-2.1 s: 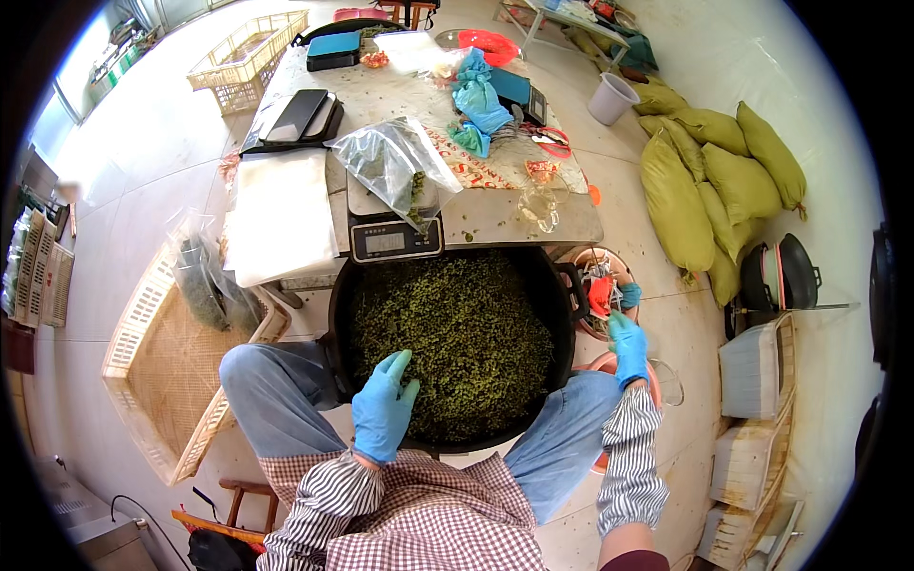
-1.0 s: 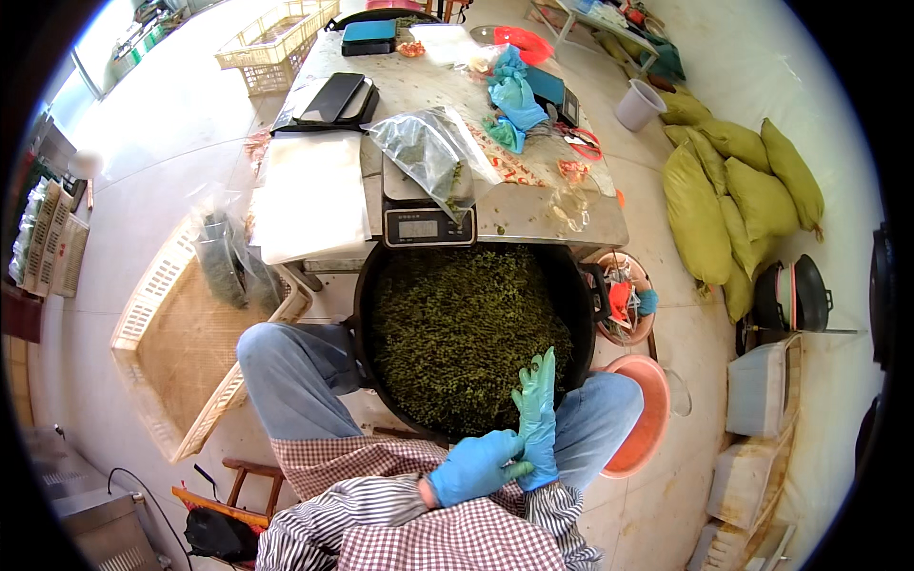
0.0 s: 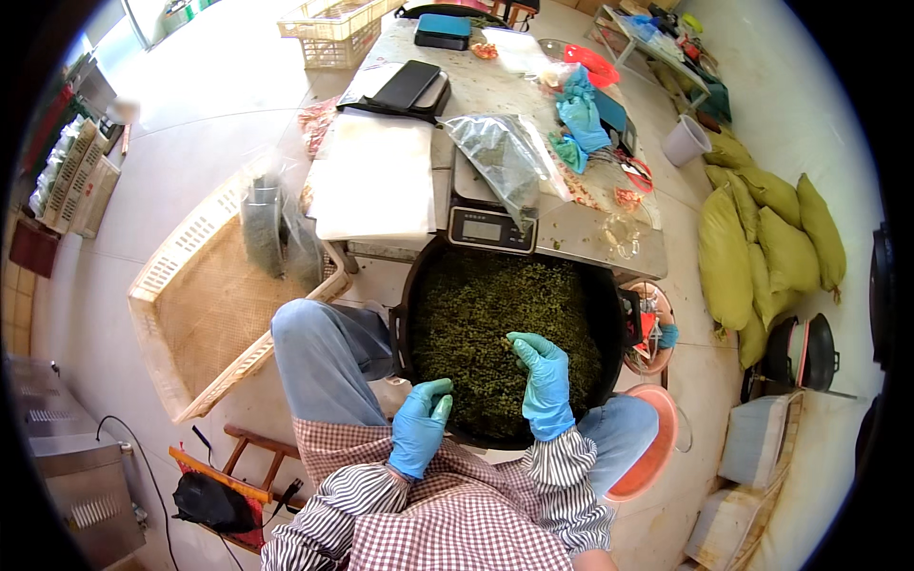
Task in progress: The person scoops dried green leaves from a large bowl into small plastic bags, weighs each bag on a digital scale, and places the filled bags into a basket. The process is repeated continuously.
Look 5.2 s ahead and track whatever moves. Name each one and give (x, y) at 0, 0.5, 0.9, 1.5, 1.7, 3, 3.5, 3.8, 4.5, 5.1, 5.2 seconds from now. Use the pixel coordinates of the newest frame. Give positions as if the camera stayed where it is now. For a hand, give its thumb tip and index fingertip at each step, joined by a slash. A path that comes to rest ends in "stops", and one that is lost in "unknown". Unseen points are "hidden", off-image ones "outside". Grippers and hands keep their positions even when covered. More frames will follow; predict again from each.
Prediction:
clear plastic bag of green leaves: (501, 161) (501, 161) (501, 161) (501, 161) (501, 161) (501, 161) (501, 161) (513, 154) (494, 142) (509, 125) (531, 126)
left hand: (448, 398)/(447, 381) (500, 406)/(491, 363) (496, 410)/(501, 372) (489, 402)/(488, 362) (518, 383)/(510, 333) (508, 365)/(520, 315) (528, 229)/(485, 162) (503, 179)/(508, 135) (519, 190)/(555, 169) (521, 66)/(541, 63) (542, 54)/(562, 56)
right hand: (517, 343)/(513, 338) (516, 316)/(502, 315) (462, 304)/(464, 297) (555, 333)/(554, 332) (561, 341)/(554, 342) (471, 398)/(503, 351) (497, 359)/(498, 345) (535, 335)/(533, 328) (473, 377)/(478, 339) (469, 370)/(479, 336) (475, 362)/(499, 321)

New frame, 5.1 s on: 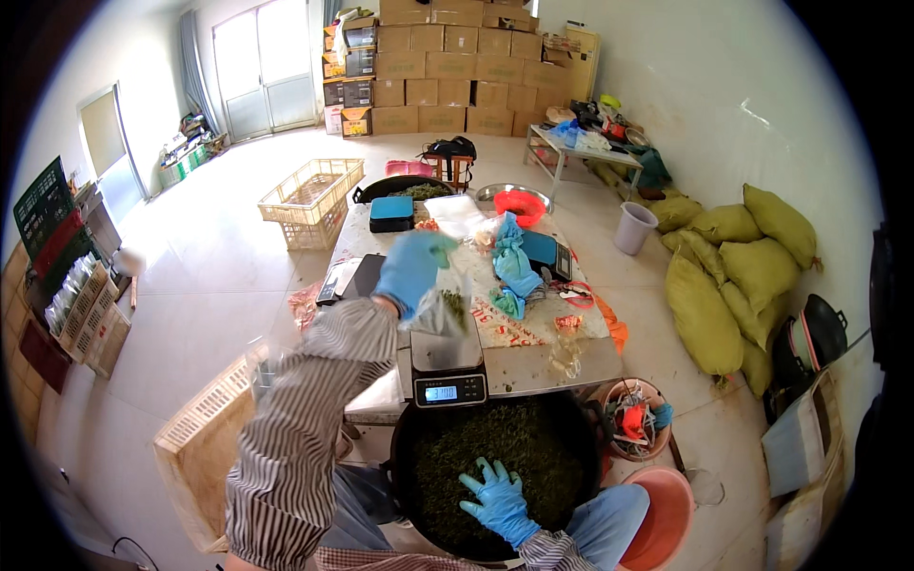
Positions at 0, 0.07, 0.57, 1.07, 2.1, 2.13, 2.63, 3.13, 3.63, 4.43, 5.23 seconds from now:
clear plastic bag of green leaves: (444, 304) (458, 302) (462, 326) (450, 342) (485, 449) (486, 449) (507, 447) (487, 433) (454, 344) (447, 330) (452, 312)
left hand: (436, 258)/(452, 249) (446, 247)/(462, 241) (404, 247)/(422, 242) (409, 254)/(421, 250) (474, 427)/(488, 425) (473, 430)/(487, 428) (490, 449)/(514, 417) (476, 389)/(498, 385) (464, 322)/(482, 321) (435, 437)/(441, 421) (470, 346)/(491, 340)
right hand: (460, 503)/(464, 474) (460, 495)/(475, 459) (530, 374)/(487, 352) (528, 385)/(492, 366) (514, 481)/(522, 467) (517, 479)/(525, 465) (520, 435)/(523, 413) (571, 437)/(569, 420) (487, 503)/(492, 487) (500, 444)/(505, 431) (488, 334)/(495, 325)

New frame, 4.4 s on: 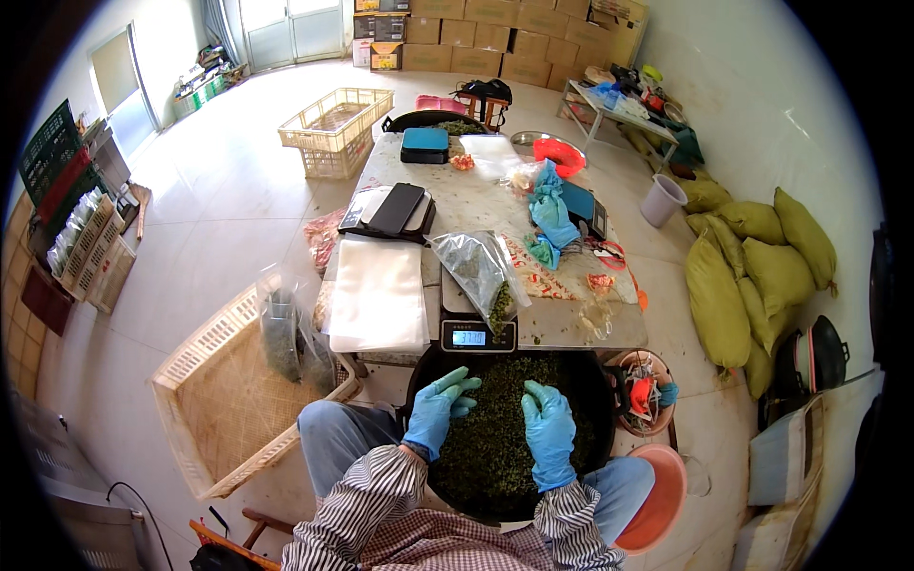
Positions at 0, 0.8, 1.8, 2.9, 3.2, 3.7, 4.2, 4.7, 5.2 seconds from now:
clear plastic bag of green leaves: (481, 271) (490, 253) (482, 266) (482, 266) (482, 266) (483, 258) (504, 420) (470, 420) (226, 340)
left hand: (457, 384)/(464, 368) (502, 291)/(524, 288) (502, 401)/(522, 402) (494, 389)/(509, 380) (488, 406)/(499, 398) (494, 426)/(466, 399) (514, 438)/(477, 382) (485, 417)/(483, 394) (219, 332)/(225, 322)
right hand: (524, 400)/(531, 386) (524, 281)/(532, 272) (541, 375)/(546, 362) (576, 323)/(574, 314) (554, 351)/(561, 334) (506, 288)/(513, 282) (484, 397)/(487, 399) (505, 417)/(489, 410) (534, 418)/(528, 404)

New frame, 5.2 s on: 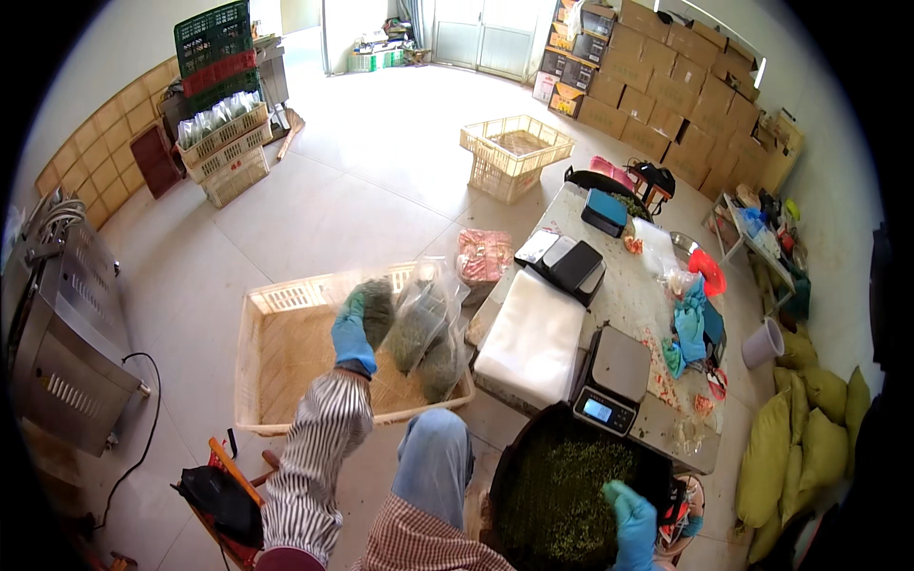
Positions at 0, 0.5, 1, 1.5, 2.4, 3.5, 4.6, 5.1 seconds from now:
clear plastic bag of green leaves: (371, 307) (415, 299) (397, 305) stops
clear plastic bag: hidden hidden (537, 334) (546, 331) (548, 442) (428, 427) (524, 482) (486, 453)
clear plastic bag: hidden hidden hidden (549, 342) (579, 459) (539, 365) (550, 344) (550, 344)
left hand: (363, 294)/(372, 288) (409, 303)/(395, 284) (505, 370)/(503, 363) (527, 344)/(509, 331) (525, 457)/(512, 465) (369, 495)/(366, 488) (512, 531)/(512, 533) (456, 469)/(464, 460)
right hand: (618, 500)/(616, 487) (592, 531)/(589, 522) (561, 542)/(562, 532) (555, 534)/(558, 519) (562, 476)/(547, 455) (574, 375)/(568, 374) (541, 527)/(554, 505) (606, 441)/(619, 437)

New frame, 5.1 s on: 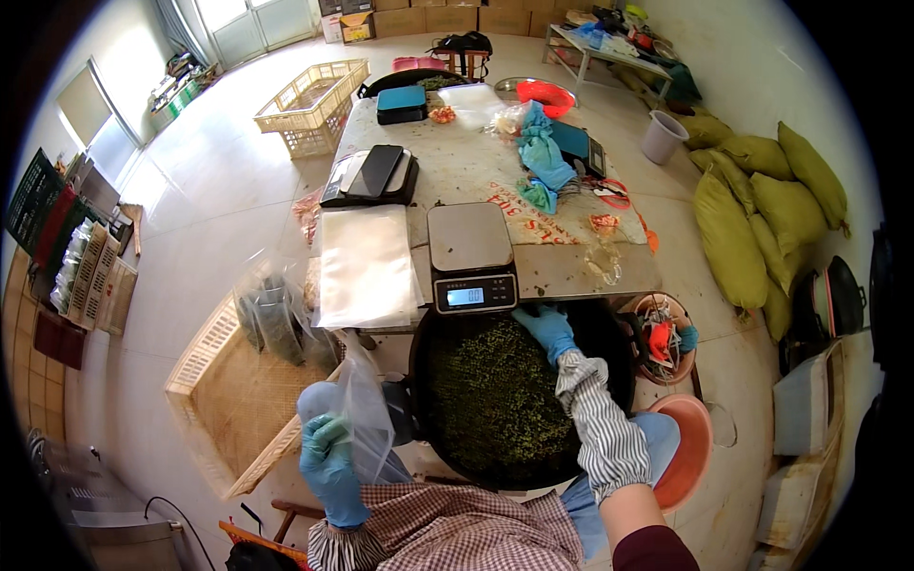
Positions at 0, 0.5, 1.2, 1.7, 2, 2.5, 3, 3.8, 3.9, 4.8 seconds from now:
clear plastic bag: (364, 407) (393, 413) (414, 415) (444, 387) (458, 367) (407, 353) (445, 353) (471, 345) (511, 364) (495, 398)
handful of dried green leaves: hidden hidden hidden hidden hidden hidden hidden (565, 383) (565, 380) (598, 383)
left hand: (348, 436)/(346, 425) (375, 420)/(371, 408) (400, 421)/(397, 409) (430, 395)/(430, 372) (445, 373)/(453, 355) (386, 345)/(389, 322) (427, 344)/(428, 313) (462, 322)/(469, 304) (497, 345)/(502, 331) (553, 368)/(553, 365)
right hand: (515, 315)/(532, 301) (445, 413)/(439, 372) (540, 385)/(553, 351) (494, 469)/(488, 428) (477, 430)/(470, 388) (452, 409)/(444, 376) (412, 388)/(423, 368) (566, 381)/(566, 365) (583, 376)/(579, 360) (611, 390)/(629, 355)

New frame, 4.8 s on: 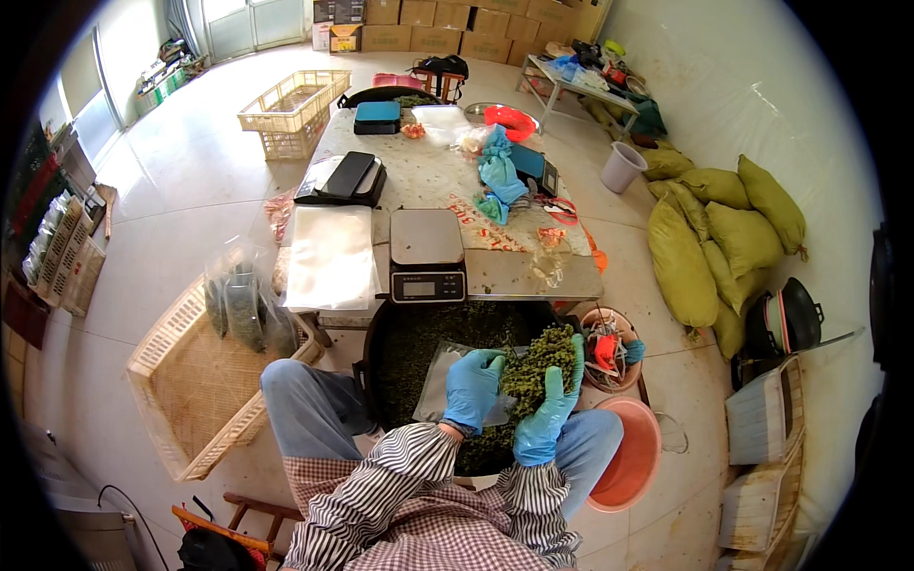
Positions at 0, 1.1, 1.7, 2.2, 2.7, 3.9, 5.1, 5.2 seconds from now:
clear plastic bag: (446, 383) (431, 368) (429, 364) (452, 376) (438, 379) (427, 348) (429, 347) (422, 346)
handful of dried green leaves: (540, 365) (505, 351) (498, 373) (460, 380) (436, 387) (429, 346) hidden hidden
left hand: (500, 357)/(500, 355) (493, 343)/(493, 335) (481, 339)/(482, 331) (515, 376)/(513, 368) (504, 370)/(503, 366) (415, 330)/(429, 305) (428, 361)/(434, 316) (428, 360)/(432, 314)
right hand: (552, 370)/(570, 342) (504, 376)/(514, 346) (504, 388)/(515, 363) (482, 395)/(472, 378) (477, 407)/(457, 372) (467, 418)/(523, 388) (451, 328)/(450, 316) (451, 328)/(451, 320)

